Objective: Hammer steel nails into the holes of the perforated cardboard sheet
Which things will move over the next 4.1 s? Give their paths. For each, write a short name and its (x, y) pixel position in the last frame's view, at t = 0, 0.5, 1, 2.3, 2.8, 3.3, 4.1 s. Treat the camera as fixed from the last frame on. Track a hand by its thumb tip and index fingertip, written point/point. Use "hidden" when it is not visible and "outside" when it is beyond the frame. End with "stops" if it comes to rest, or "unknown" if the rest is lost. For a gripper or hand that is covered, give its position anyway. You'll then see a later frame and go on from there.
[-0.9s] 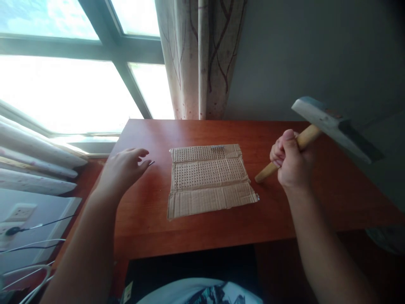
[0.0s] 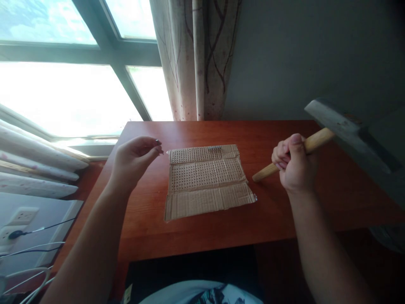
hammer with wooden handle: (313, 142) (310, 141) (308, 141) (295, 141) (246, 148) (236, 144) (234, 144)
steel nail: (160, 150) (207, 145) stops
left hand: (162, 148)/(159, 146) (205, 146)/(207, 146) stops
right hand: (294, 134)/(291, 156) (290, 135)/(287, 156) (288, 135)/(286, 155) (276, 137)/(276, 156) (231, 149)/(238, 154) (228, 142)/(240, 152) (225, 145)/(234, 153)

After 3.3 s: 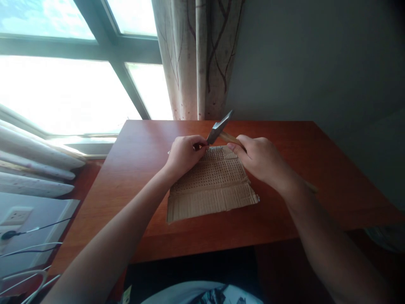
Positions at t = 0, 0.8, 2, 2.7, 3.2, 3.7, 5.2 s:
hammer with wooden handle: (239, 144) (237, 145) (236, 148) (240, 147) (282, 165) (256, 165) (250, 160)
left hand: (205, 147)/(208, 147) (205, 148)/(208, 149) (205, 151)/(208, 151) (206, 152)/(208, 146) (168, 136)/(168, 131) (169, 157)/(166, 151) (172, 160)/(185, 162)
right hand: (231, 143)/(242, 153) (227, 146)/(236, 154) (226, 149)/(234, 157) (227, 147)/(239, 158) (273, 149)/(271, 148) (248, 154)/(250, 152) (248, 154)/(241, 155)

